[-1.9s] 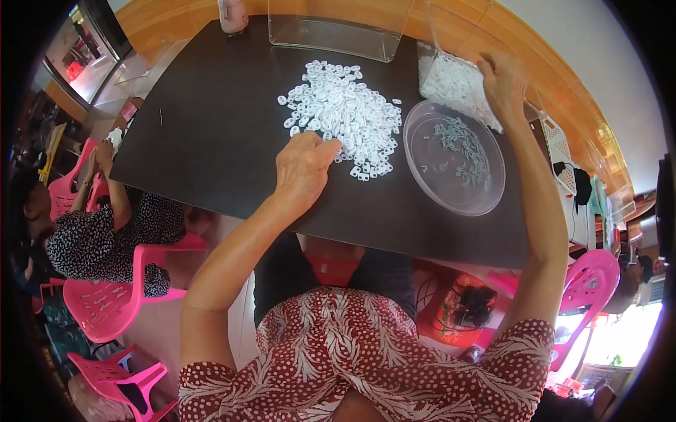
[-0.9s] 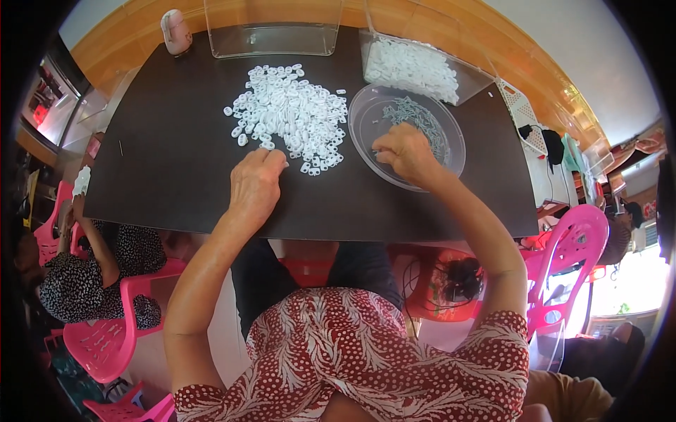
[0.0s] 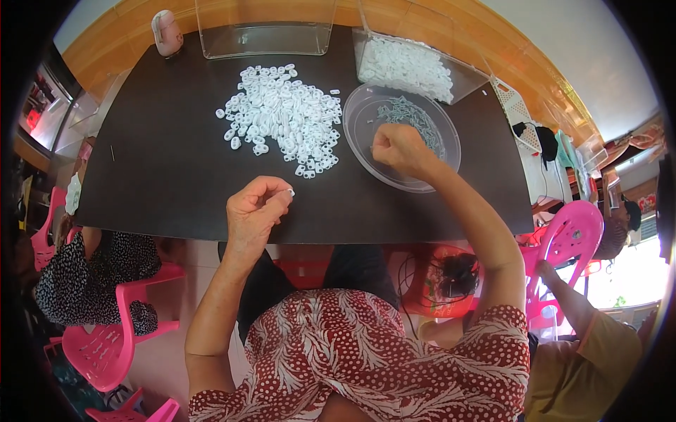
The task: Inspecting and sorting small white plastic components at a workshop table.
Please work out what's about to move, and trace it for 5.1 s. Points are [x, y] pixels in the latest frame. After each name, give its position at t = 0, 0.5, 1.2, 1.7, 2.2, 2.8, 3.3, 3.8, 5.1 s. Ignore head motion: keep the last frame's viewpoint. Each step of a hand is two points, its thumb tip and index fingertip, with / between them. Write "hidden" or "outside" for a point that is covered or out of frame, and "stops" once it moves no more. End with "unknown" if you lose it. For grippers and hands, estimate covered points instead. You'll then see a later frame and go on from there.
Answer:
small white plastic insert: [290, 192] [294, 197] [293, 198] [286, 199] [312, 195] [346, 167] [370, 148] [368, 146] [374, 141]
left hand: [287, 193]/[288, 190] [289, 196]/[292, 193] [288, 198]/[290, 194] [281, 199]/[283, 194] [310, 178]/[313, 175] [375, 144]/[371, 147] [372, 135]/[369, 138] [371, 132]/[369, 138] [375, 130]/[375, 135]
right hand: [379, 150]/[382, 151] [386, 150]/[386, 145] [380, 155]/[381, 152] [374, 144]/[372, 146] [387, 140]/[380, 132] [387, 141]/[381, 128] [383, 136]/[383, 123] [379, 134]/[382, 122] [383, 127]/[388, 116]

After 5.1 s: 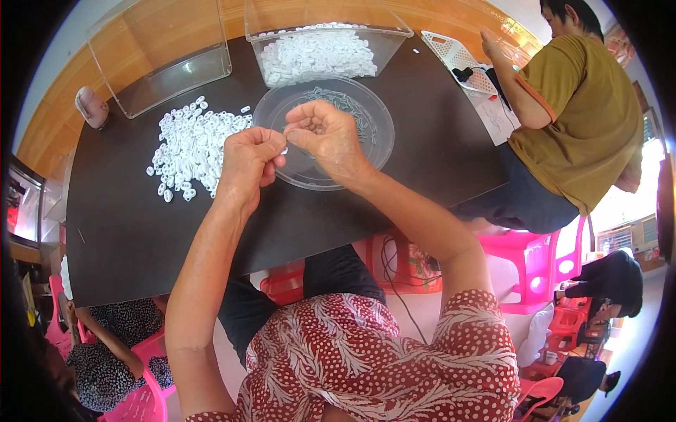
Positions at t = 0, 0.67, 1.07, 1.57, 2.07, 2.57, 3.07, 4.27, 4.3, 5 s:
small white plastic insert: [284, 151] hidden hidden [262, 204] [244, 222] [228, 239] hidden [226, 246] stops
left hand: [282, 139]/[284, 144] [284, 142]/[283, 144] [278, 156]/[277, 153] [254, 196]/[257, 198] [248, 223]/[247, 223] [233, 241]/[230, 227] [221, 239]/[217, 230] [223, 247]/[226, 241] stops
right hand: [290, 132]/[292, 120] [304, 134]/[301, 128] [301, 149]/[297, 137] [273, 187]/[268, 178] [257, 220]/[252, 217] [241, 223]/[242, 221] [233, 240]/[234, 240] [240, 240]/[237, 239] stops

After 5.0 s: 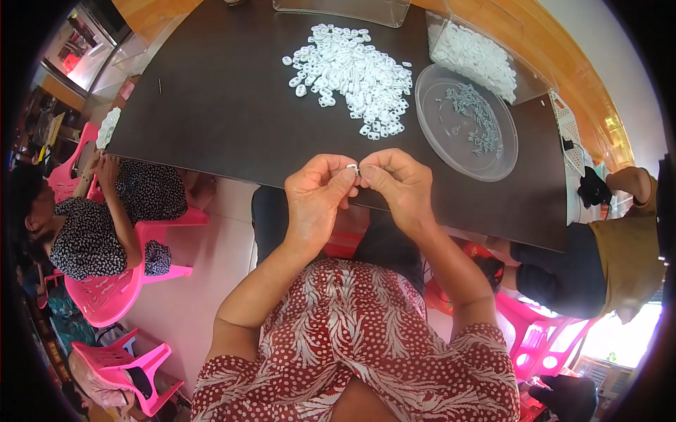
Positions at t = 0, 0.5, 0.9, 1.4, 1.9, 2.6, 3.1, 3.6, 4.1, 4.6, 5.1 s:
small white plastic insert: [352, 169] [347, 164] [328, 156] [330, 156] [328, 153] [326, 149] [319, 157] [322, 160] [326, 160] [329, 156] [330, 165]
tiny grey metal spring: [358, 172] [346, 162] [337, 155] [337, 154] [336, 152] [333, 148] [327, 155] [329, 158] hidden hidden hidden
white oval plastic shell: hidden hidden hidden [333, 114] [328, 125] [335, 147] [333, 149] [332, 153] [329, 153] [330, 159] [329, 171]
left hand: [352, 169]/[355, 166] [348, 168]/[352, 162] [327, 157]/[332, 145] [328, 155]/[332, 148] unknown
right hand: [367, 169]/[364, 167] [359, 164]/[357, 168] [396, 122]/[391, 113] [368, 105]/[365, 100] [341, 129]/[342, 122] [344, 153]/[347, 143] [345, 149]/[339, 142] [343, 149]/[338, 142] [342, 151]/[340, 148] [338, 177]/[337, 154] [335, 182]/[338, 158]

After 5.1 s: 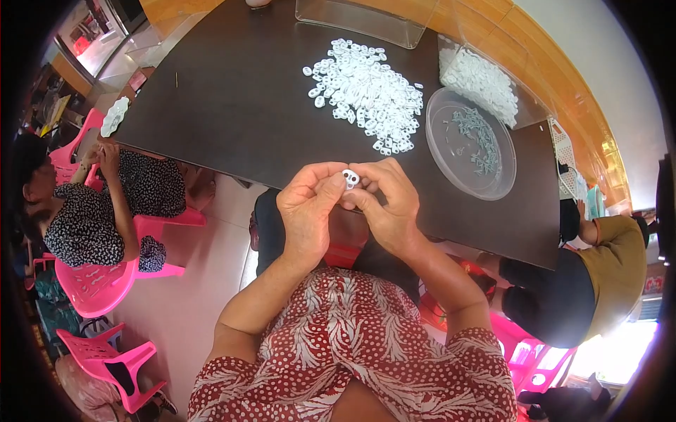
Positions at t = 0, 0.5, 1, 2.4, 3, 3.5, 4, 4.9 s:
small white plastic insert: hidden hidden hidden hidden hidden hidden [372, 159] [369, 178]
left hand: [339, 175]/[344, 166] [339, 181]/[341, 163] [335, 186]/[337, 172] [351, 163]/[355, 151] [364, 148]/[373, 147] [364, 159]/[368, 155] [371, 163]/[369, 157] [367, 171]/[368, 173]
right hand: [350, 192]/[355, 168] [346, 194]/[353, 168] [339, 198]/[351, 173] [524, 67]/[527, 62] unknown

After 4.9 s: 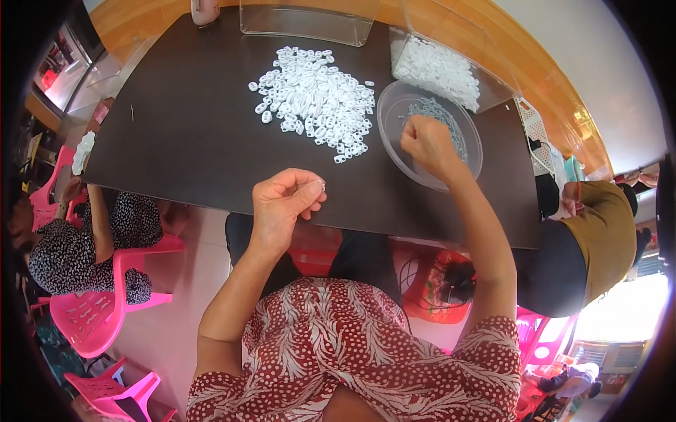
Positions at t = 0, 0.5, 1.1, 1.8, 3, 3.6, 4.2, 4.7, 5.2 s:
small white plastic insert: [322, 187] [312, 183] [309, 190] [307, 196] [274, 173] [273, 171] [278, 170] [281, 175] [280, 179]
tiny grey metal spring: hidden [329, 177] [317, 189] [311, 195] [281, 168] [280, 166] [285, 166] [288, 171] [287, 175]
white oval plastic shell: hidden hidden hidden hidden [284, 138] [288, 149] [293, 160] [294, 166] [300, 170]
left hand: [319, 181]/[321, 182] [311, 180]/[316, 175] [312, 193]/[314, 183] [308, 197]/[307, 192] [272, 174]/[277, 166] [271, 171]/[276, 164] [277, 167]/[283, 164] [278, 174]/[286, 171] [276, 178]/[284, 172]
right hand: [407, 135]/[410, 135] [340, 180]/[337, 172] [326, 190]/[327, 181] [317, 195]/[318, 189] [304, 111]/[294, 109] [301, 147]/[294, 140] [303, 157]/[294, 148] [301, 169]/[294, 155] [306, 171]/[299, 159]

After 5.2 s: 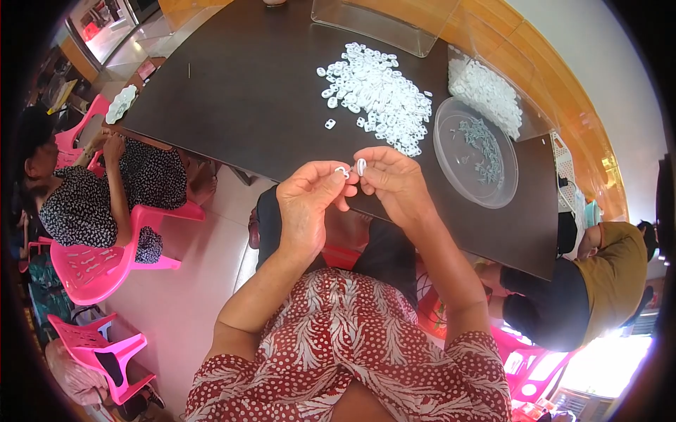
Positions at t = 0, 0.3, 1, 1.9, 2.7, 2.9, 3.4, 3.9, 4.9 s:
white oval plastic shell: [361, 167] [363, 165] [356, 167] [357, 162] [352, 166] [350, 167] [348, 171] [346, 174] [343, 174]
right hand: [365, 169]/[359, 156] [369, 161]/[365, 152] [362, 171]/[359, 158] [363, 163]/[358, 155] [361, 162]/[354, 157] [359, 163]/[353, 158] [357, 166]/[350, 162] [356, 171]/[350, 166] [348, 187]/[349, 164]

